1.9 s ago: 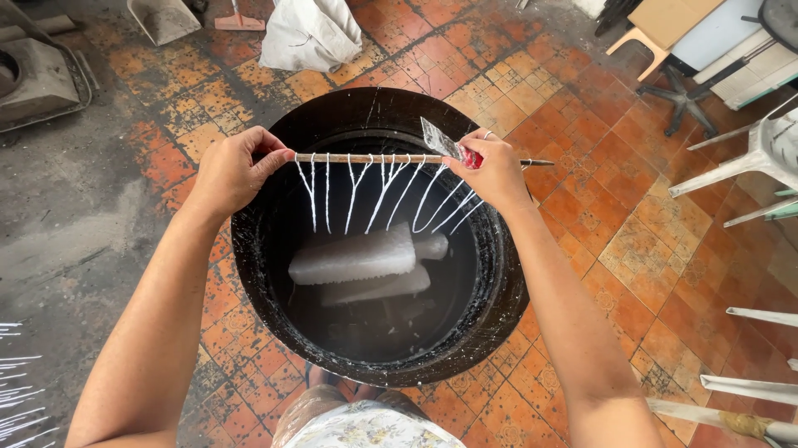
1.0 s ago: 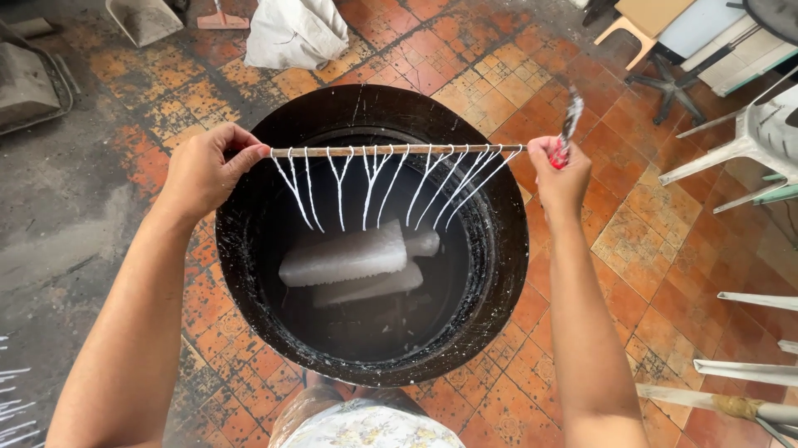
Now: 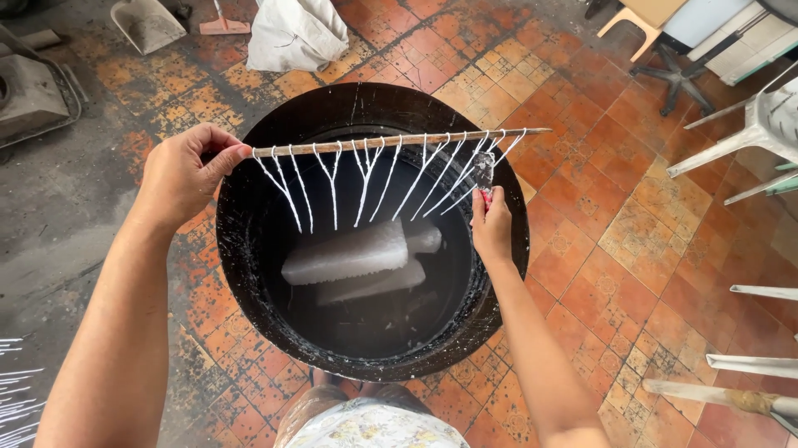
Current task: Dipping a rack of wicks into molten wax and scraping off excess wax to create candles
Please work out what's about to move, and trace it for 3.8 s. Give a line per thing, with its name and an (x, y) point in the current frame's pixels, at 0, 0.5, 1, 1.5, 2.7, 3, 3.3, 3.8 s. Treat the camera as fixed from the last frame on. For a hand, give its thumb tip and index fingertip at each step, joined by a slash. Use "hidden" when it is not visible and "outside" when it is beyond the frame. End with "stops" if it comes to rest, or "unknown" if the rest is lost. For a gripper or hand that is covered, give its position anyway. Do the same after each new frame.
wooden stick with stiff waxed wicks: (391, 141) (395, 100) (395, 127) (400, 116) (426, 108) (433, 101) (430, 116) (431, 121)
metal scraper with red and wooden handle: (485, 184) (447, 225) (453, 198) (424, 223) (393, 221) (390, 246) (417, 206) (394, 212)
left hand: (245, 148)/(239, 158) (224, 108)/(209, 119) (245, 143)/(236, 153) (244, 136)/(234, 148) (272, 135)/(264, 142) (279, 130)/(266, 138) (286, 141)/(276, 150) (292, 146)/(284, 155)
right hand: (478, 191)/(480, 205) (444, 233)/(451, 243) (443, 211)/(446, 209) (424, 238)/(429, 238) (394, 240)/(400, 234) (396, 261)/(403, 255) (407, 226)/(413, 214) (395, 226)/(401, 219)

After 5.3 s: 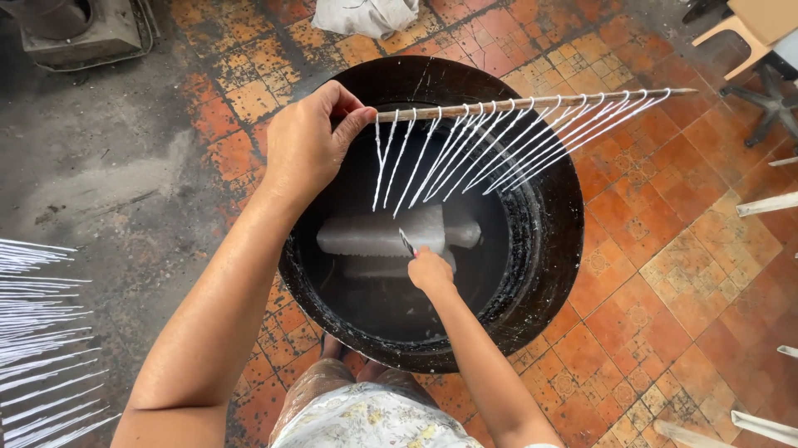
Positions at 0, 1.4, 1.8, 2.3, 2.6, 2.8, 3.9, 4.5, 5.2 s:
wooden stick with stiff waxed wicks: (524, 103) (528, 96) (535, 85) (533, 82) (522, 103) (511, 120) (529, 129) (525, 129) outside
metal scraper with red and wooden handle: (410, 248) (497, 211) (455, 236) (476, 221) (485, 235) (583, 155) (500, 153) (528, 154) (292, 256)
left hand: (372, 110)/(359, 118) (360, 105)/(347, 114) (346, 96)/(332, 106) (336, 96)/(323, 106) (345, 111)/(333, 119) (349, 126)/(338, 132) (365, 132)/(355, 137) (353, 140)/(341, 146) outside
right hand: (418, 263)/(423, 262) (487, 225)/(491, 224) (455, 245)/(462, 250) (477, 229)/(481, 237) (472, 264)/(472, 258) (534, 163)/(539, 140) (477, 173)/(483, 179) (497, 173)/(504, 179) (291, 267)/(303, 267)

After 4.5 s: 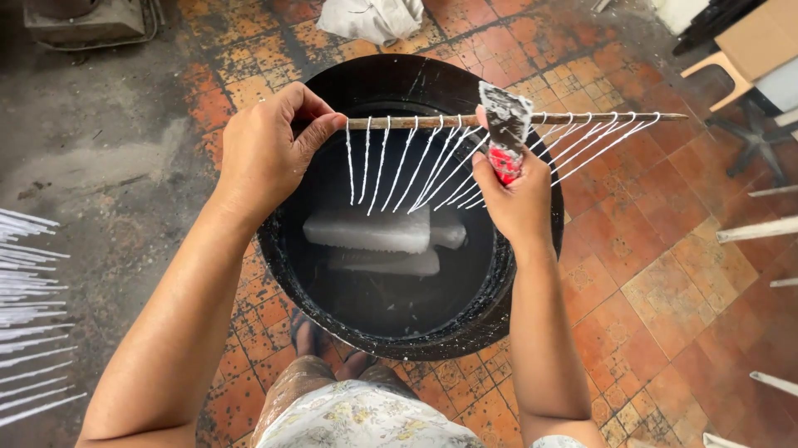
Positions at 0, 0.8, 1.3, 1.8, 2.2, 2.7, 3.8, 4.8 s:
wooden stick with stiff waxed wicks: (501, 119) (135, 16) outside hidden hidden hidden outside outside
metal scraper with red and wooden handle: (505, 147) (276, 239) (167, 338) outside outside outside outside outside
left hand: (338, 118)/(327, 124) outside unknown
right hand: (476, 163)/(482, 170) (274, 250)/(286, 251) (172, 339)/(173, 336) outside outside outside outside outside

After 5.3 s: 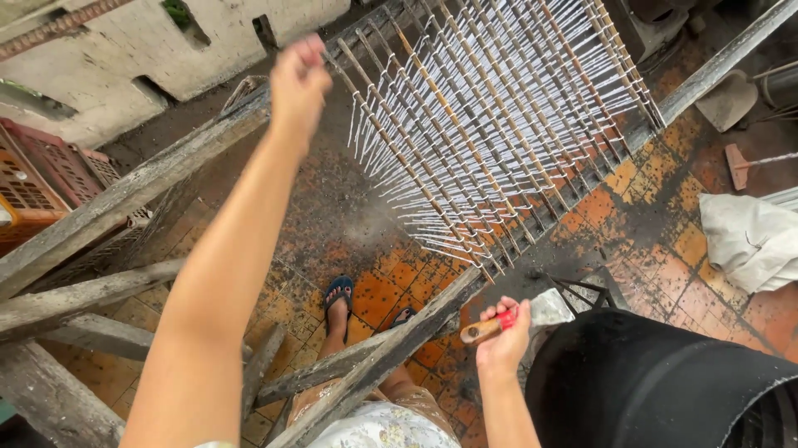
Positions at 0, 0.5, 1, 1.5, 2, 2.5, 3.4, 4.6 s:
metal scraper with red and wooden handle: (516, 316) (340, 214) (356, 185) (349, 197) (318, 231) (494, 318) (344, 216) (321, 243)
left hand: (329, 94)/(329, 62) (344, 237)/(339, 225) (353, 200)/(349, 190) (342, 213)/(341, 205) (320, 246)/(312, 237) (493, 337)/(493, 318) (346, 230)/(341, 216) (319, 249)/(317, 256)
right hand: (522, 299)/(502, 300) (421, 270)/(436, 237) (456, 262)/(478, 235) (453, 254)/(475, 230) (471, 279)/(502, 257) (548, 393)/(589, 376) (459, 306)/(484, 272) (488, 296)/(513, 270)

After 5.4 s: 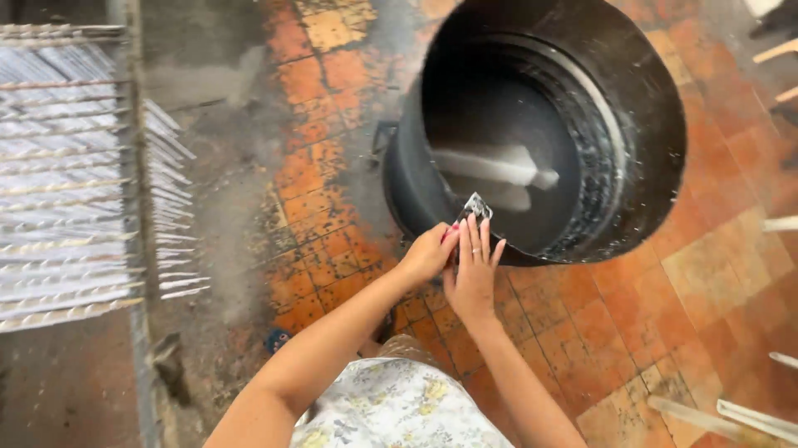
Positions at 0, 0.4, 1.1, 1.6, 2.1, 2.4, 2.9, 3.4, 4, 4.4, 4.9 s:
metal scraper with red and wooden handle: (460, 221) (455, 242) (446, 237) (462, 231) (388, 236) (372, 206) (469, 167) (563, 143) (738, 384) outside outside
left hand: (455, 233)/(452, 241) (453, 255)/(449, 271) (442, 259)/(453, 237) (465, 228)/(468, 237) (395, 234)/(402, 242) (380, 201)/(389, 208) (481, 153)/(483, 163) (597, 143)/(595, 150) (779, 398)/(778, 396) outside outside
right hand: (449, 270)/(460, 224) (444, 293)/(458, 244) (451, 274)/(461, 233) (498, 253)/(526, 223) (462, 209)/(465, 193) (493, 223)/(492, 220) (546, 220)/(553, 201) (562, 225)/(577, 217) outside/(760, 444) outside outside

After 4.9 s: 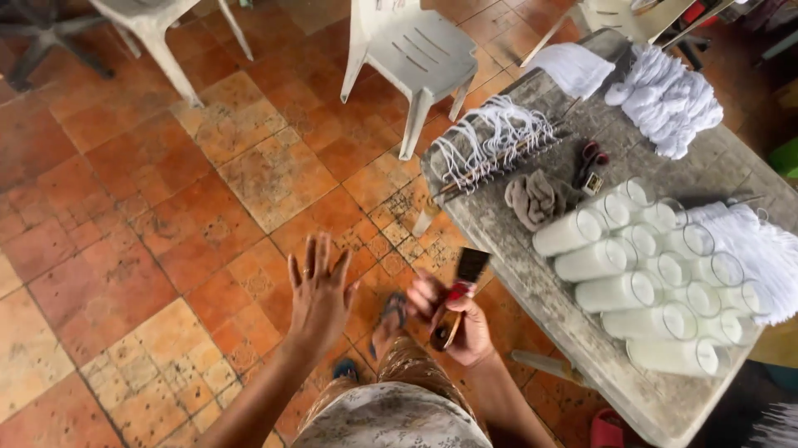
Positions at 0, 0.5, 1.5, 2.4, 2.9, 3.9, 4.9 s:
metal scraper with red and wooden handle: (459, 292) (504, 181) (525, 193) (527, 209) stops
dark stick with loose white wicks: (501, 168) (501, 168) (501, 168) (511, 170) (524, 162) (496, 151) (495, 134)
light wooden stick with loose white wicks: (496, 161) (496, 161) (496, 161) (496, 161) (496, 161) (496, 161) (498, 137)
left hand: (370, 280)/(360, 252) outside (462, 76)/(469, 79) (575, 138)/(580, 139) (589, 128)/(588, 126) (559, 115)/(566, 119) (565, 101)/(564, 99)
right hand: (449, 303)/(421, 272) (502, 149)/(495, 143) (517, 160)/(521, 170) (458, 201)/(449, 209) (462, 193)/(452, 199) (433, 186)/(428, 204) (433, 175)/(427, 176)

